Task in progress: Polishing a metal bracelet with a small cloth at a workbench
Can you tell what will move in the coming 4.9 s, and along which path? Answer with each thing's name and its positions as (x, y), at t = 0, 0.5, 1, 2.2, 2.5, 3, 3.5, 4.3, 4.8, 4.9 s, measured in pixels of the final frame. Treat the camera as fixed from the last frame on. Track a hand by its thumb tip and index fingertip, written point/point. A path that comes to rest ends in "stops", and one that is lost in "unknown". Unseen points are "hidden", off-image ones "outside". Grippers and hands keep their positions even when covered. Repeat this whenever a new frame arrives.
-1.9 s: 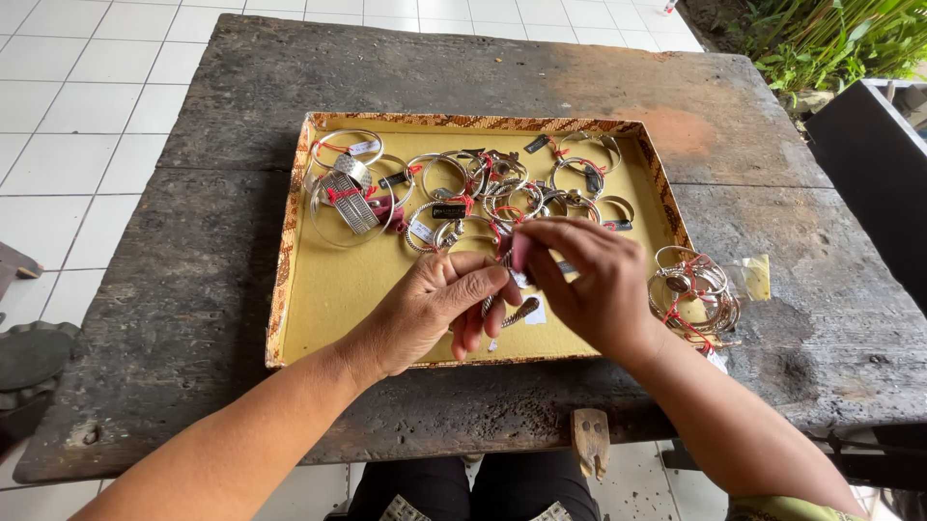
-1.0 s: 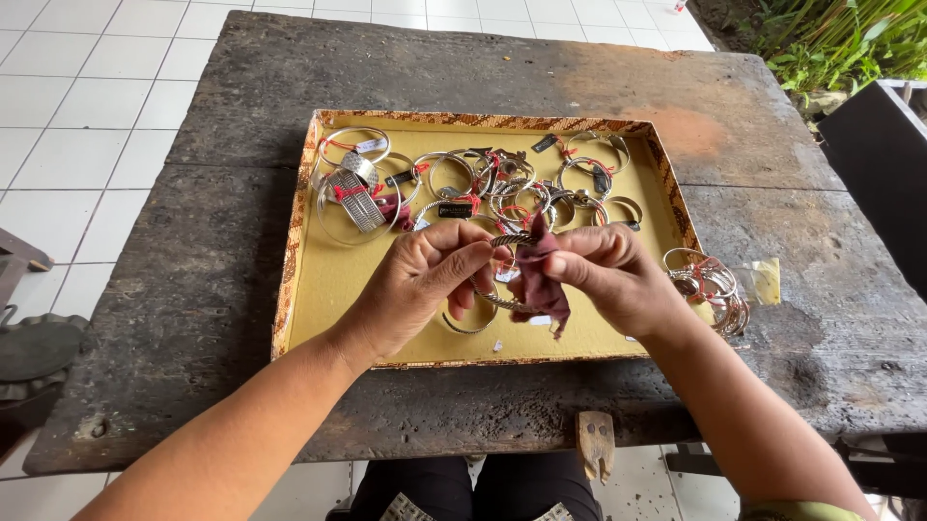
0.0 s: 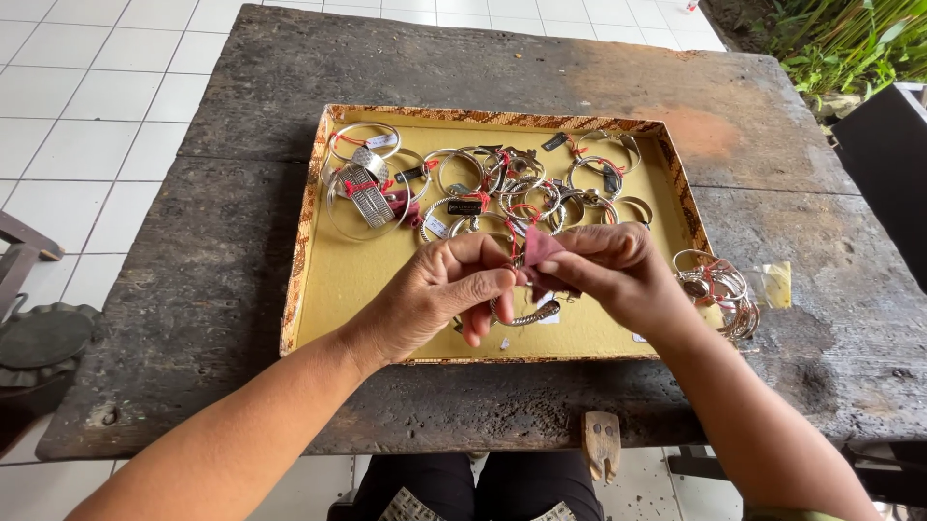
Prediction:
twisted silver cuff bracelet: (524, 294) (523, 301) (525, 262) (502, 220) (514, 228) (508, 223) (532, 237) (560, 401) (532, 388) (510, 380)
small maroon polishing cloth: (543, 260) (527, 274) (545, 260) (574, 217) (538, 235) (531, 230) (553, 240) (541, 366) (489, 347) (488, 351)
left hand: (513, 277)/(520, 283) (530, 290)/(532, 306) (509, 260)/(521, 266) (471, 216)/(487, 232) (499, 242)/(511, 251) (485, 233)/(503, 238) (515, 269)/(529, 262) (539, 416)/(555, 399) (506, 459)/(522, 436) (496, 441)/(515, 429)
right hand: (539, 269)/(532, 273) (540, 255)/(520, 241) (537, 245)/(534, 260) (601, 190)/(573, 195) (545, 229)/(527, 201) (552, 234)/(529, 210) (543, 242)/(571, 214) (569, 388)/(551, 344) (510, 351)/(501, 339) (518, 356)/(507, 333)

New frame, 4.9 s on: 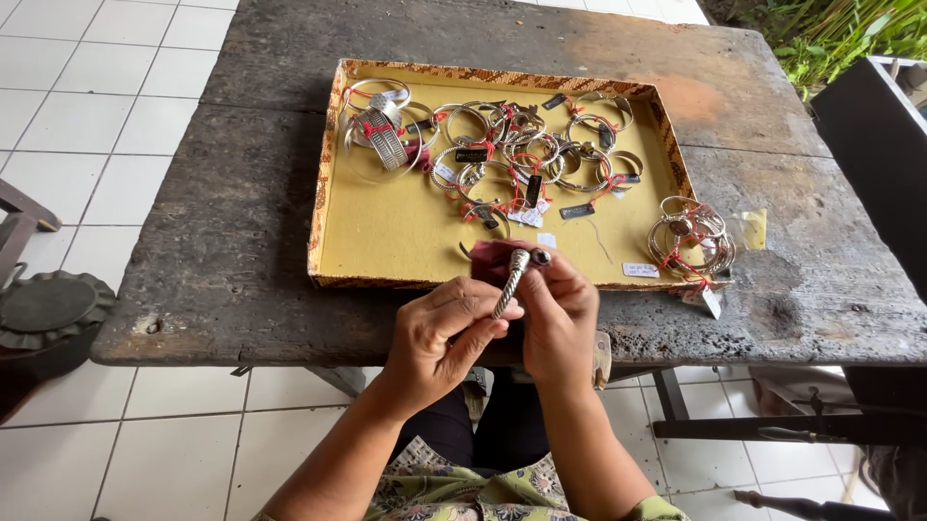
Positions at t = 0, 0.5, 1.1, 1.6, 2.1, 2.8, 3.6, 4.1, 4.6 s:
twisted silver cuff bracelet: (514, 278) (530, 273) (531, 293) (555, 299) (552, 298) (549, 299) (552, 290) (528, 294) (527, 297)
left hand: (503, 317)/(519, 310) (520, 316)/(535, 300) (522, 335)/(535, 335) (533, 335)/(546, 314) (525, 335)/(542, 310) (524, 342)/(540, 321) (528, 336)/(543, 315) (511, 340)/(522, 325) (528, 346)/(520, 333)
right hand: (521, 263)/(510, 248) (530, 267)/(516, 285) (537, 271)/(522, 248) (548, 269)/(506, 244) (523, 270)/(506, 273) (518, 275)/(492, 268) (524, 275)/(511, 254) (533, 275)/(523, 243) (506, 275)/(511, 255)

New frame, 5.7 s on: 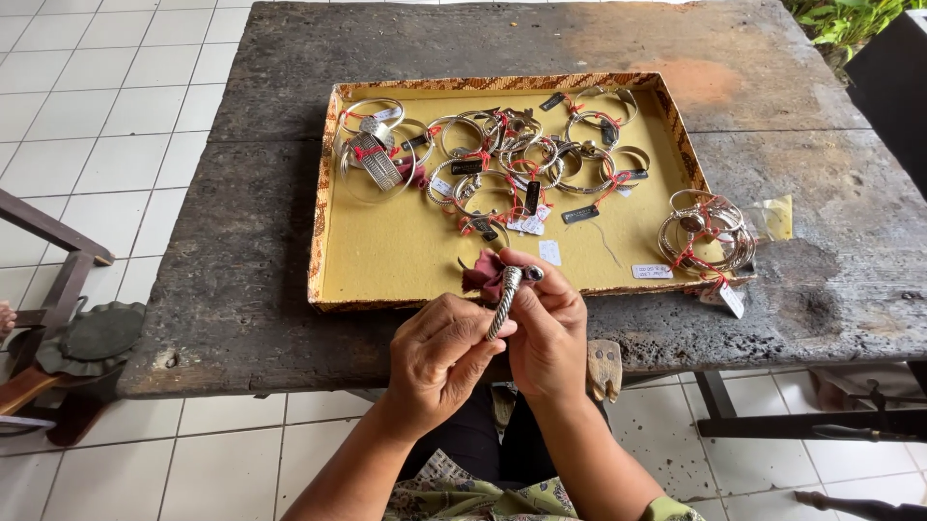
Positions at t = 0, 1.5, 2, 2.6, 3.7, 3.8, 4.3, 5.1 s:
twisted silver cuff bracelet: (508, 294) (532, 312) (525, 216) (530, 169) (524, 187) (536, 197) (562, 212) (519, 175)
small maroon polishing cloth: (487, 276) (506, 280) (503, 216) (513, 154) (519, 190) (515, 191) (524, 198) (531, 187)
left hand: (497, 341)/(514, 324) (521, 355)/(523, 328) (532, 258)/(527, 274) (551, 198)/(551, 211) (522, 219)/(534, 219) (533, 234)/(531, 224) (547, 247)/(554, 232) (510, 199)/(526, 214)
right hand: (511, 285)/(506, 252) (547, 295)/(523, 259) (512, 212)/(502, 210) (517, 147)/(513, 177) (532, 184)/(518, 193) (540, 184)/(513, 186) (532, 201)/(527, 206) (537, 179)/(526, 196)

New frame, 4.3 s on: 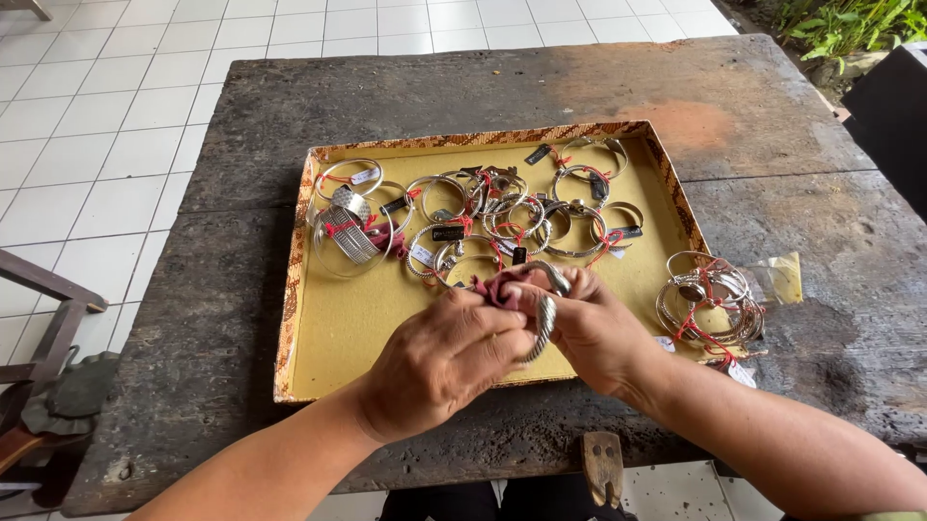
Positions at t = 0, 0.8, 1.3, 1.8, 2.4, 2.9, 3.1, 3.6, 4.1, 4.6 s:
twisted silver cuff bracelet: (542, 310) (491, 270) (554, 314) (491, 275) (487, 285) (486, 283) (479, 285) (489, 287) (478, 279) (478, 266)
small maroon polishing cloth: (500, 289) (507, 278) (502, 292) (504, 283) (505, 284) (503, 281) (499, 281) (508, 283) (515, 304) (509, 282)
left hand: (525, 353)/(532, 338) (480, 308)/(500, 316) (523, 352)/(541, 332) (475, 305)/(491, 332) (457, 280)/(478, 318) (472, 300)/(491, 317) (447, 275)/(478, 307) (475, 306)/(489, 324) (449, 268)/(476, 282) (446, 260)/(470, 266)
right hand: (508, 294)/(505, 298) (513, 270)/(502, 286) (505, 298)/(489, 295) (509, 281)/(493, 280) (499, 280)/(496, 286) (499, 275)/(485, 270) (498, 271)/(479, 280) (508, 272)/(498, 287) (524, 272)/(507, 301) (502, 280)/(494, 273)

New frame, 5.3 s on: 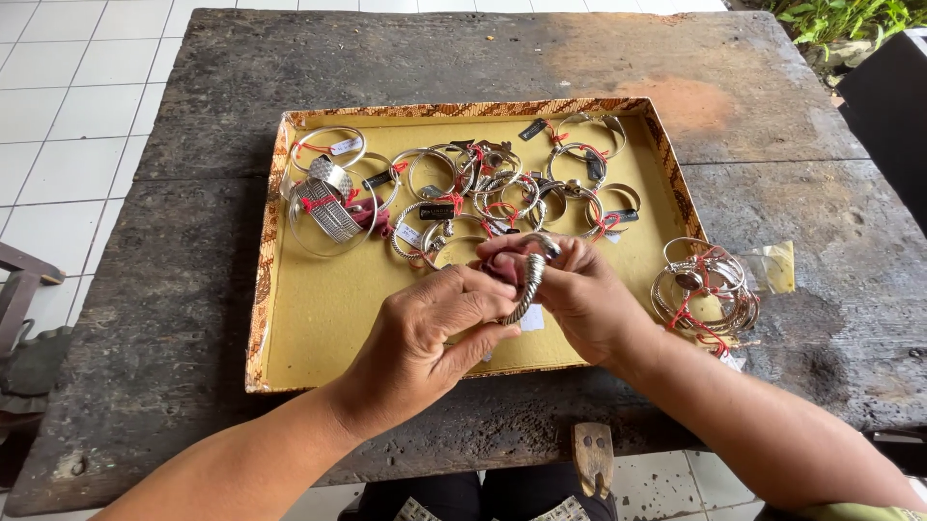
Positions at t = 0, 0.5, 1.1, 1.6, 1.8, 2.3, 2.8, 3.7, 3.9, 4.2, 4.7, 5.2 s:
twisted silver cuff bracelet: (529, 279) (480, 263) (485, 287) (492, 273) (485, 276) (492, 302) (490, 298) (484, 299) (482, 299) (474, 308) (468, 293) (496, 273)
small maroon polishing cloth: (505, 265) (504, 270) (499, 252) (511, 252) (516, 245) (501, 283) (498, 284) (506, 262) (492, 270) (496, 277) (497, 268) (511, 254)
left hand: (514, 323)/(517, 319) (452, 255)/(476, 278) (461, 255)/(475, 282) (461, 255)/(491, 278) (449, 246)/(479, 274) (478, 272)/(498, 296) (492, 283)/(501, 302) (486, 287)/(493, 294) (482, 286)/(491, 291) (479, 291)/(489, 301) (461, 265)/(474, 257) (471, 298)/(484, 290)
right hand: (500, 260)/(490, 252) (493, 266)/(484, 242) (507, 236)/(478, 206) (520, 225)/(498, 246) (532, 216)/(512, 236) (507, 269)/(482, 269) (501, 258)/(478, 268) (524, 240)/(494, 242) (506, 259)/(479, 244) (509, 266)/(485, 254) (495, 269)/(488, 273) (515, 243)/(501, 256)

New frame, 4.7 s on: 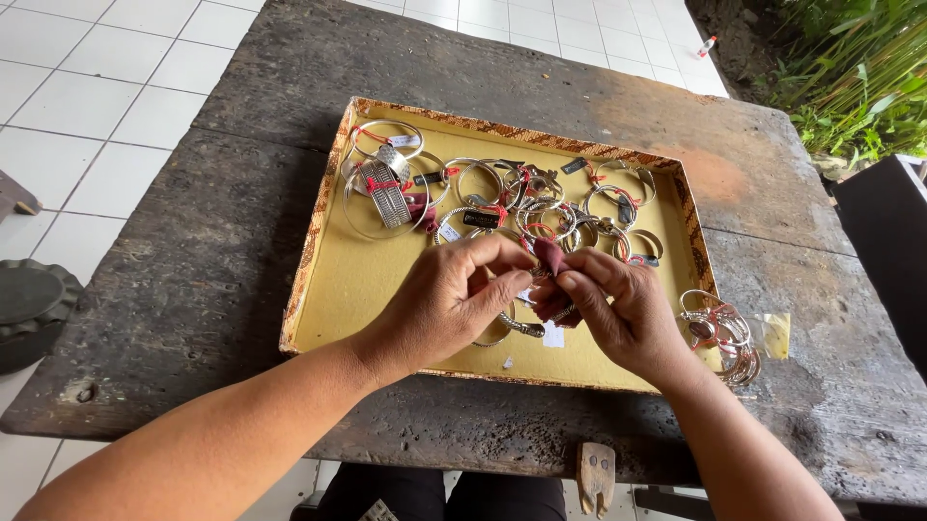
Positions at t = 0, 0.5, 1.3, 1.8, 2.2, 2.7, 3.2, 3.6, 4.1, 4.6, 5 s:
twisted silver cuff bracelet: (524, 300) (549, 288) (555, 272) (549, 281) (531, 283) (524, 295) (522, 302) (526, 304) (545, 260) (520, 284) (544, 279)
small maroon polishing cloth: (553, 282) (567, 273) (581, 258) (555, 265) (540, 288) (532, 300) (542, 298) (540, 297) (590, 278) (571, 300) (587, 283)
left hand: (529, 272)/(536, 268) (541, 302)/(556, 297) (535, 284)/(534, 286) (534, 290)/(528, 284) (533, 291)/(526, 288) (534, 304)/(523, 297) (537, 302)/(526, 301) (547, 295)/(534, 298) (515, 260)/(517, 258) (535, 275)/(529, 265) (528, 273)/(536, 268)
right hand: (554, 283)/(542, 286) (575, 263)/(556, 273) (586, 253)/(564, 245) (566, 269)/(554, 256) (539, 299)/(532, 285) (538, 312)/(539, 306) (556, 303)/(558, 295) (552, 306)/(557, 300) (588, 265)/(588, 257) (568, 291)/(566, 282) (583, 265)/(585, 258)

